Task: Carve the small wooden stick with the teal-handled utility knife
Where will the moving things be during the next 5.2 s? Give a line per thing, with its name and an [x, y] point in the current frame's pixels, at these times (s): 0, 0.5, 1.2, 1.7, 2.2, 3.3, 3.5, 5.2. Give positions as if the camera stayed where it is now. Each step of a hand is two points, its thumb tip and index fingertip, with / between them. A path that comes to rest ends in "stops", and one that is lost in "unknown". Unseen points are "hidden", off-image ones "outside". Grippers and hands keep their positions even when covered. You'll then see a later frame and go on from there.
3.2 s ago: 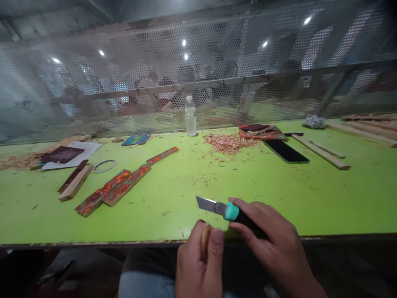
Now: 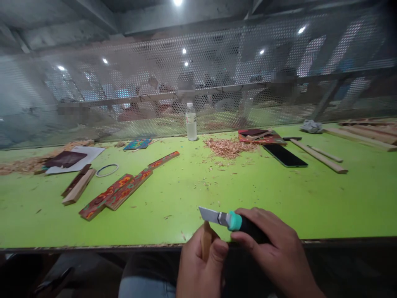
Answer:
teal and black utility knife: [234, 221] [230, 235] [240, 220] [230, 232] [229, 231] [234, 235] [234, 233] [238, 239]
small wooden stick: [207, 244] [207, 251] [203, 242] [206, 248] [205, 245] [210, 252] [210, 248] hidden
left hand: [225, 235]/[219, 257] [228, 234]/[223, 252] [218, 228]/[217, 254] [225, 232]/[225, 246] [223, 231]/[221, 255] [224, 240]/[226, 231] [218, 235]/[214, 229] unknown
right hand: [233, 234]/[234, 217] [229, 253]/[229, 227] [235, 235]/[236, 217] [229, 250]/[231, 227] [229, 244]/[232, 221] [233, 252]/[234, 227] [231, 250]/[234, 226] [236, 259]/[236, 228]

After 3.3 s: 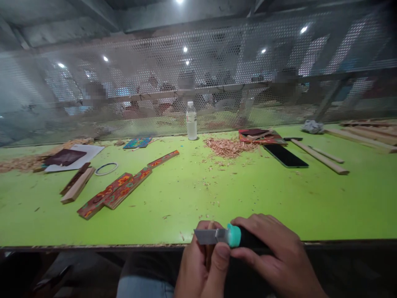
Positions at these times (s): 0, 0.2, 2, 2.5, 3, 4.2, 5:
teal and black utility knife: [234, 236] [233, 234] [238, 240] [238, 225] [246, 227] [236, 223] [233, 233]
small wooden stick: [209, 252] [209, 249] hidden hidden [212, 259] [202, 245] [204, 246]
left hand: [223, 242]/[226, 231] [217, 236]/[214, 229] unknown
right hand: [233, 253]/[234, 228] [230, 251]/[233, 227] [235, 260]/[236, 229] [235, 238]/[239, 219] [241, 241]/[244, 222] [236, 235]/[240, 221] [230, 249]/[235, 225]

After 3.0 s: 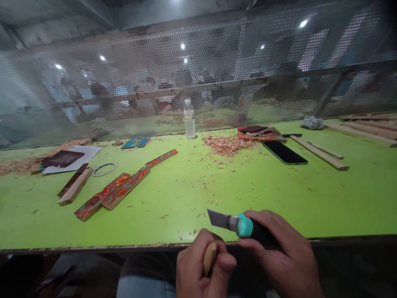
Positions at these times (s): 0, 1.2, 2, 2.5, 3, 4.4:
teal and black utility knife: [244, 226] [234, 222] [231, 232] [231, 226] [232, 231] [233, 230]
small wooden stick: [209, 259] [199, 244] [203, 245] stops
left hand: [223, 247]/[222, 253] [215, 232]/[209, 219] [217, 230]/[212, 222] [216, 225]/[214, 240] [221, 232]/[214, 222] [217, 228]/[211, 218]
right hand: [239, 240]/[242, 221] [234, 234]/[238, 219] [228, 247]/[233, 224] [229, 236]/[233, 217] [230, 246]/[232, 222] [230, 244]/[233, 220]

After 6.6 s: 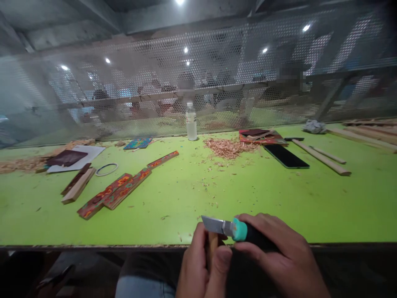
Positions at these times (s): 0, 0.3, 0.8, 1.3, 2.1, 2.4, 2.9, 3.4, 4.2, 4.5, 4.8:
teal and black utility knife: [239, 231] [237, 241] [235, 237] [242, 226] [234, 237] [234, 238] [240, 222] [236, 242] [238, 217] [241, 221] [230, 214]
small wooden stick: [209, 252] [208, 255] [206, 250] [200, 242] [205, 251] [205, 250] [202, 243] [205, 255] [201, 242] [204, 244] [194, 242]
right hand: [237, 245]/[237, 223] [237, 258]/[235, 230] [233, 252]/[234, 227] [239, 239]/[239, 220] [234, 254]/[234, 228] [232, 252]/[234, 228] [237, 231]/[238, 216] [237, 259]/[234, 230] [236, 225]/[239, 212] [238, 230]/[242, 219] [228, 224]/[228, 218]

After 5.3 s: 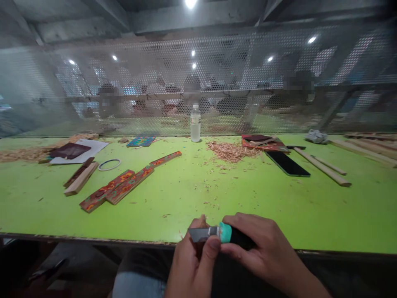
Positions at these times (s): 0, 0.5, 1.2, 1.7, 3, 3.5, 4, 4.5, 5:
teal and black utility knife: [225, 233] [236, 220] [229, 233] [232, 232] [233, 237] [242, 220] [231, 238] [238, 220] [232, 239]
small wooden stick: [200, 247] [201, 241] [206, 244] [206, 249] [208, 254] [210, 248] [205, 253] [206, 246] [206, 256]
left hand: [211, 236]/[205, 225] [217, 228]/[216, 245] [214, 234]/[211, 223] [221, 241]/[217, 238] [227, 240]/[227, 243] [229, 238]/[224, 270] [224, 240]/[223, 246] [224, 233]/[218, 266] [227, 243]/[227, 247]
right hand: [223, 249]/[223, 230] [228, 232]/[230, 216] [224, 250]/[224, 225] [229, 246]/[226, 221] [232, 261]/[224, 225] [235, 235]/[233, 210] [229, 261]/[223, 226] [232, 233]/[229, 210] [230, 267]/[222, 226]

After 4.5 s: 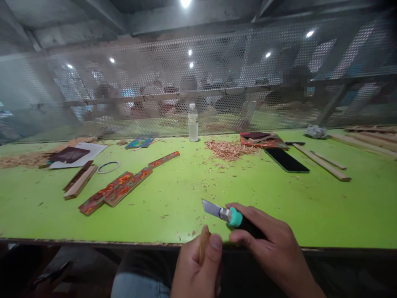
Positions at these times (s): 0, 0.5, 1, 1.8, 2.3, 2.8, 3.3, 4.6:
teal and black utility knife: [235, 219] [230, 238] [238, 220] [242, 218] [237, 219] [238, 218] [231, 227] [233, 242]
small wooden stick: [203, 246] [203, 255] [203, 246] [206, 243] [202, 242] [205, 253] [201, 234] [206, 261]
left hand: [220, 232]/[215, 266] [223, 242]/[225, 245] [221, 233]/[210, 264] [223, 234]/[218, 271] [220, 234]/[217, 272] [199, 226]/[215, 239] [204, 232]/[215, 236] [230, 243]/[214, 265]
right hand: [229, 232]/[227, 208] [227, 266]/[220, 225] [229, 238]/[229, 208] [233, 235]/[231, 208] [232, 234]/[232, 216] [234, 231]/[234, 217] [228, 242]/[229, 223] [232, 261]/[227, 232]

